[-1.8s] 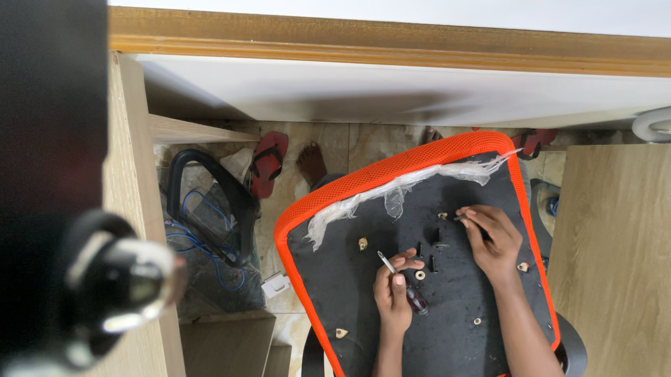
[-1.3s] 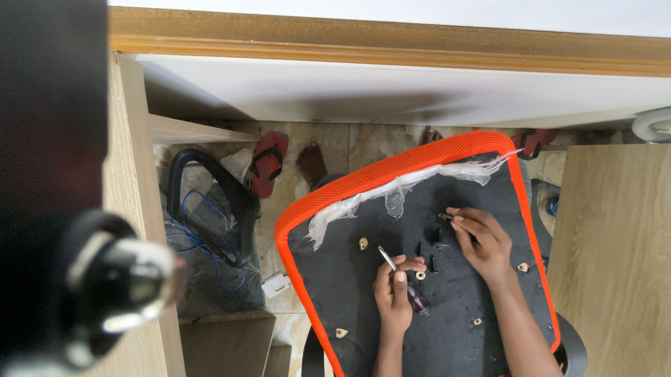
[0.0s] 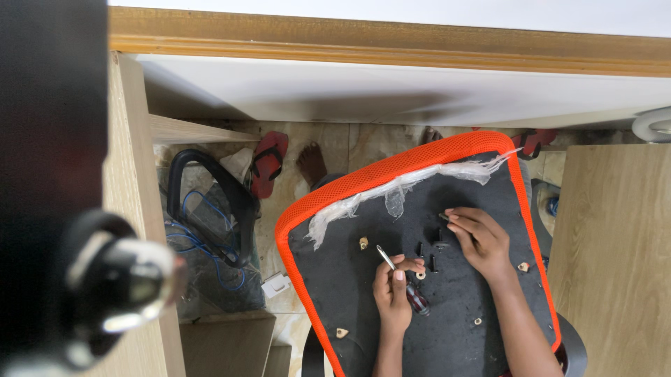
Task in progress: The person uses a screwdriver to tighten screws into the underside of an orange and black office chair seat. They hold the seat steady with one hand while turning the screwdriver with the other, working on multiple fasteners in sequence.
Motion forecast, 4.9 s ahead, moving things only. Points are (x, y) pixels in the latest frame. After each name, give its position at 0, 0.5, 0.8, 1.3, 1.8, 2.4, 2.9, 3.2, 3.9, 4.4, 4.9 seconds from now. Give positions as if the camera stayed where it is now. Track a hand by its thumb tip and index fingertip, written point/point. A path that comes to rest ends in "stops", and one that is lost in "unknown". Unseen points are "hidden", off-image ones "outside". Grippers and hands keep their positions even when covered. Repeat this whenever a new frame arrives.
right hand: (448, 222)/(453, 217) (438, 233)/(450, 212) (438, 223)/(448, 213) (436, 229)/(450, 212) (442, 224)/(445, 214) (440, 224)/(451, 211) (445, 221)/(447, 212) (443, 225)/(444, 216) (442, 219)/(447, 213) (439, 227)/(451, 214) (443, 219)/(451, 213)

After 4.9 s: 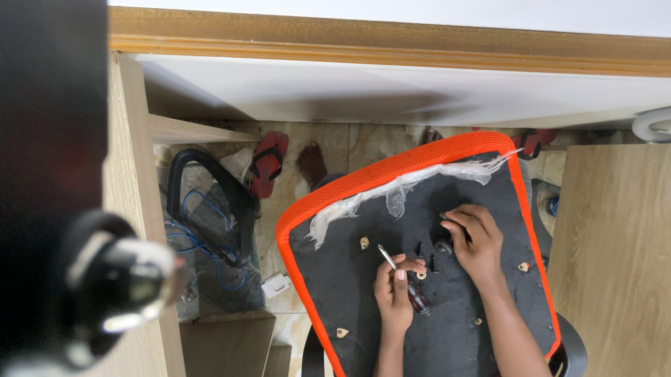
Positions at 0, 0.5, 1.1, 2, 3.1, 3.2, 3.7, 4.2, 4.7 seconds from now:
red and black screwdriver: (404, 280) (403, 280) (402, 265) (505, 234) (530, 253) (523, 258) (522, 274) (513, 267) (515, 263)
left hand: (401, 269)/(405, 255) (400, 269)/(406, 257) (373, 251)/(388, 243) (440, 299)/(409, 243) (446, 240)/(442, 218) (447, 237)/(444, 215) (448, 238)/(448, 211) (448, 239)/(445, 211) (446, 243)/(443, 215)
right hand: (444, 220)/(452, 214) (442, 230)/(458, 206) (431, 316)/(434, 286) (547, 257)/(538, 242) (570, 293)/(600, 284) (560, 299)/(595, 292) (557, 318)/(600, 317) (534, 296)/(597, 322) (534, 286)/(605, 316)

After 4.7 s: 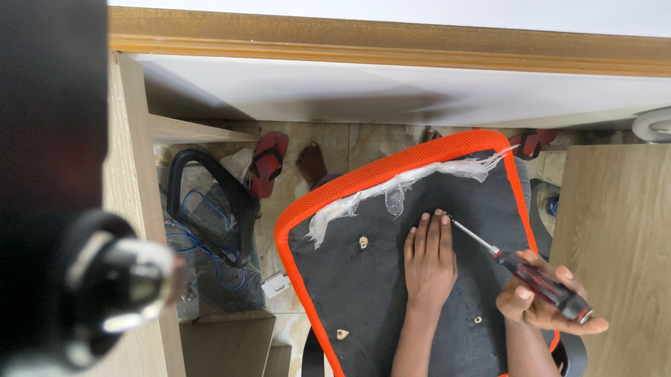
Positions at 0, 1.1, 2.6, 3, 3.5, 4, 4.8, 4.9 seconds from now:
red and black screwdriver: (514, 263) (515, 246) (507, 227) (505, 230) (506, 231) (507, 242) (518, 251) (528, 250)
orange and black chair seat: (419, 263) (424, 265) (415, 241) (411, 241) (411, 241) (416, 240) (414, 252) (415, 252)
black screw: (448, 216) (457, 219) (444, 189) (441, 191) (441, 190) (448, 190) (446, 203) (449, 205)
left hand: (446, 243)/(442, 215) (454, 246)/(453, 222) (445, 228)/(446, 211) (445, 231)/(445, 215) (445, 235)/(447, 217) (456, 230)/(458, 215) (456, 232)/(448, 215) (455, 225)/(439, 203)
right hand: (533, 286)/(604, 316) (520, 260)/(598, 276) (517, 245)/(586, 272) (509, 247)/(575, 270) (522, 248)/(597, 274) (507, 254)/(567, 292) (535, 269)/(609, 310) (549, 266)/(625, 298)

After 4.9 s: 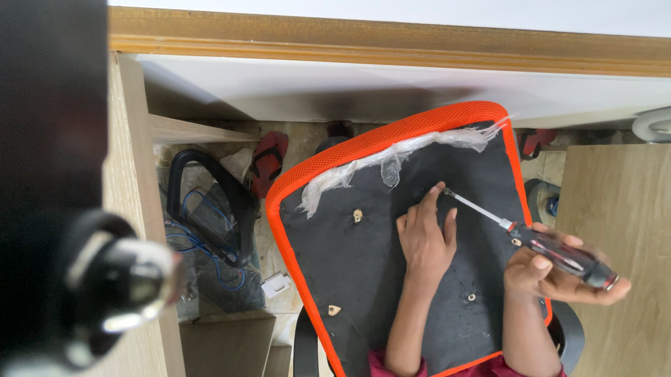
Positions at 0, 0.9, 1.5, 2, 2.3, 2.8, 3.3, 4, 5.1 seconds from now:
red and black screwdriver: (527, 237) (518, 233) (510, 225) (513, 205) (511, 218) (510, 203) (492, 194) (504, 201) (505, 207)
left hand: (453, 211)/(437, 189) (452, 196)/(450, 182) (448, 195)/(446, 178) (444, 200)/(442, 184) (448, 217)/(445, 200) (447, 218)/(446, 201) (449, 220)/(449, 206) stops
right hand: (548, 253)/(626, 283) (537, 250)/(613, 275) (528, 244)/(597, 267) (515, 217)/(607, 230) (506, 228)/(590, 251) (508, 212)/(599, 209) (484, 201)/(498, 178) (506, 210)/(583, 217) (508, 216)/(586, 220)

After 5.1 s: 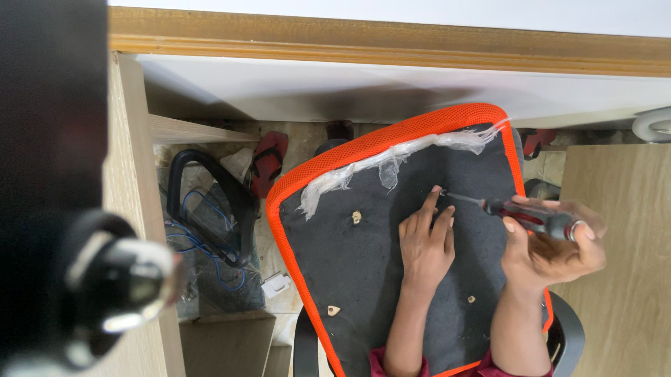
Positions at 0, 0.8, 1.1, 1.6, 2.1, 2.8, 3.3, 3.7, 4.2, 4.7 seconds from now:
right hand: (509, 219)/(587, 223) (514, 216)/(591, 216) (516, 217)/(596, 217) (517, 218)/(592, 221) (515, 215)/(594, 220) (516, 218)/(597, 219) (513, 229)/(597, 242) (518, 235)/(598, 248) (516, 237)/(598, 249) (511, 240)/(577, 258)

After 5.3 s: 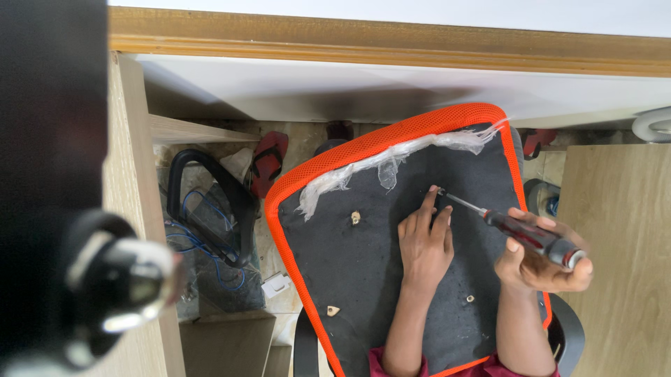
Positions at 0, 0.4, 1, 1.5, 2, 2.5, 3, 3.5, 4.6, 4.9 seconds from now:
right hand: (513, 236)/(591, 254) (503, 247)/(574, 269) (515, 240)/(586, 261) (510, 242)/(578, 258) (500, 253)/(572, 267) (514, 248)/(588, 262) (504, 251)/(569, 265) (515, 251)/(589, 271) (516, 243)/(590, 266) (515, 245)/(588, 268)

